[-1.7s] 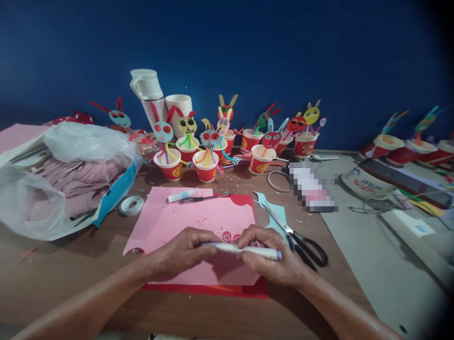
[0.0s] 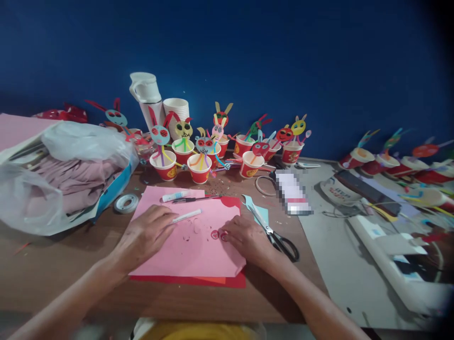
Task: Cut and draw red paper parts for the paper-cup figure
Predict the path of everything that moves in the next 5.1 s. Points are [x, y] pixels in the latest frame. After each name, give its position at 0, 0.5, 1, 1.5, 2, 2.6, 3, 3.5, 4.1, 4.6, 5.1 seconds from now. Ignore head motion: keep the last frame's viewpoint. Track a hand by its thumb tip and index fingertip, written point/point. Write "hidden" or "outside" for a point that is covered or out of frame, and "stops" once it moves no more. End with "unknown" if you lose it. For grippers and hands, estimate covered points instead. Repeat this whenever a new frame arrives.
white marker with purple cap: [183, 217] [169, 218] stops
small red paper circle: [224, 234] [216, 236] [222, 222] [222, 223] [221, 220] [224, 223] [225, 220] [233, 209] hidden hidden hidden
red paper cup with red rabbit face: [252, 165] [252, 165] [252, 165] [252, 165] [252, 165] [252, 165] [252, 165] [252, 165] [254, 161] [225, 214] [221, 219]
left hand: [175, 226]/[181, 219] [208, 237]/[212, 243] [216, 219]/[220, 226] [222, 223]/[220, 230] [218, 218]/[217, 225] [223, 218]/[222, 229] [223, 217]/[221, 227] [225, 213]/[224, 222] [224, 211]/[221, 221] [207, 205]/[204, 201] [199, 204]/[196, 209]
right hand: [226, 234]/[223, 234] [228, 235]/[227, 236] [226, 221]/[225, 221] [226, 221]/[224, 217] [231, 214]/[226, 218] [229, 220]/[230, 226] [230, 219]/[231, 224] [239, 205]/[237, 210] [257, 171]/[252, 174] [236, 230]/[231, 235] [229, 233]/[228, 241]

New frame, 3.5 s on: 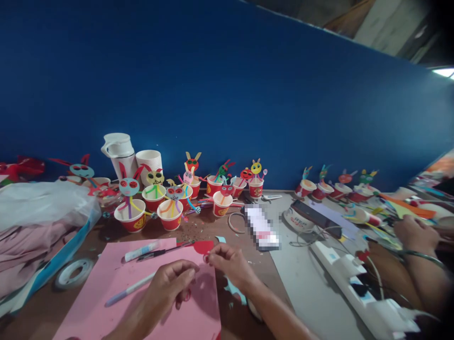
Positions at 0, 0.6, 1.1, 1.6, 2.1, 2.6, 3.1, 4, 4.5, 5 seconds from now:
small red paper circle: [206, 258] hidden hidden hidden hidden [227, 247] [216, 254] hidden hidden hidden
red paper cup with red rabbit face: [222, 204] [225, 201] [197, 266] [193, 273] [193, 268] [184, 264] [182, 266] [181, 269] [183, 252] [181, 260]
left hand: [195, 267]/[196, 278] [194, 265]/[193, 276] [175, 262]/[174, 255] [168, 262]/[165, 267] [167, 255]/[165, 256] [162, 255]/[158, 254] [162, 253]/[157, 254] unknown
right hand: [211, 253]/[209, 259] [227, 213]/[223, 216] [206, 287]/[201, 294] [200, 292]/[198, 302] [198, 303]/[193, 304] [228, 245]/[230, 250] [217, 252]/[220, 255] [216, 257]/[216, 253] [214, 250]/[215, 244] [213, 252]/[214, 246]

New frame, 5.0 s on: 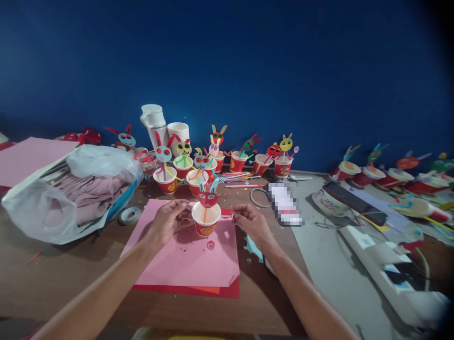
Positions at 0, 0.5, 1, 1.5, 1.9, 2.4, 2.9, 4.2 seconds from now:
red paper cup with red rabbit face: [206, 218] [215, 211] stops
left hand: [189, 204]/[188, 203] [199, 200]/[198, 199] [187, 203]/[185, 197] [239, 229]/[240, 224] [244, 213]/[244, 213] [241, 209]/[243, 207] [243, 213]/[244, 212] [249, 214]/[246, 216]
right hand: [234, 214]/[235, 210] [242, 213]/[242, 207] [243, 213]/[242, 206] [247, 214]/[245, 206] [256, 210]/[254, 203] [255, 212]/[251, 203] [255, 214]/[251, 202] [254, 212]/[251, 215]

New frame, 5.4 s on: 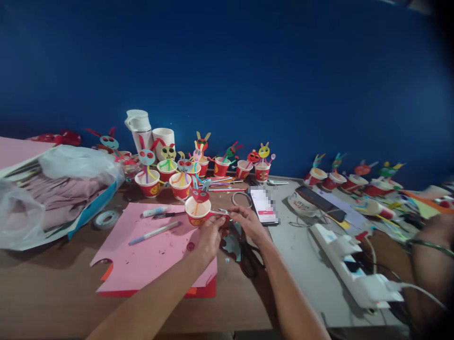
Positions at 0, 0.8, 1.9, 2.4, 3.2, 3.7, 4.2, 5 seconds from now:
small red paper circle: [229, 216] hidden hidden [183, 248] hidden hidden hidden hidden
roll of tape: [106, 219] [106, 219] [105, 223] [156, 242] [174, 264] [176, 274] [181, 266] [185, 265]
left hand: [223, 213]/[226, 214] [226, 223]/[224, 221] [105, 232]/[110, 221] [143, 233]/[147, 240] [159, 262]/[168, 259] [162, 281]/[168, 272] [170, 274]/[177, 269] [174, 279]/[184, 270]
right hand: [231, 214]/[228, 212] [230, 218]/[233, 218] [171, 259]/[170, 262] [184, 238]/[183, 246] [179, 271]/[177, 266] [177, 275]/[180, 272] [182, 269]/[186, 266] [193, 260]/[188, 261]

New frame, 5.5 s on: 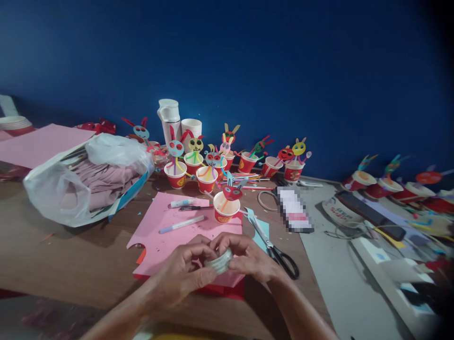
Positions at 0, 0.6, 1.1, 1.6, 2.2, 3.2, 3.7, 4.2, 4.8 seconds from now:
roll of tape: [220, 262] [215, 278] [217, 273] [218, 255] [216, 251] [213, 262] [214, 260] [217, 248] [210, 240]
left hand: [218, 273]/[219, 269] [206, 288]/[212, 288] [210, 284]/[216, 274] [209, 273]/[213, 251] [207, 257]/[200, 260] [201, 269]/[206, 258] [208, 258]/[206, 260] [206, 248]/[213, 248] [205, 236]/[211, 239]
right hand: [230, 269]/[222, 260] [229, 283]/[225, 278] [218, 280]/[225, 275] [219, 263]/[218, 261] [221, 257]/[213, 250] [217, 267]/[212, 265] [215, 266]/[212, 264] [222, 255]/[218, 249] [221, 253]/[216, 241]

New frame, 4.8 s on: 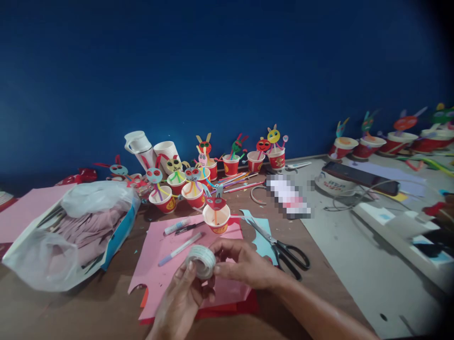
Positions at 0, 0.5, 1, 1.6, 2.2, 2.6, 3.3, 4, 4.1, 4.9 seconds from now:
roll of tape: [201, 263] [207, 264] [202, 261] [209, 261] [206, 262] [209, 264] [209, 267] [201, 265] [199, 268] [199, 264]
left hand: [195, 259]/[205, 260] [207, 265]/[201, 252] [207, 260]/[204, 256] [212, 261]/[210, 262] [206, 261]/[205, 261] [210, 264]/[204, 263] [210, 264]/[203, 261] [197, 267]/[206, 251] [197, 267]/[205, 251] [199, 281]/[205, 245]
right hand: [211, 275]/[207, 262] [215, 277]/[214, 267] [214, 270]/[211, 262] [215, 266]/[217, 262] [214, 272]/[212, 266] [216, 272]/[216, 267] [222, 281]/[215, 271] [207, 280]/[208, 276] [205, 283]/[205, 279] [205, 280]/[203, 275]

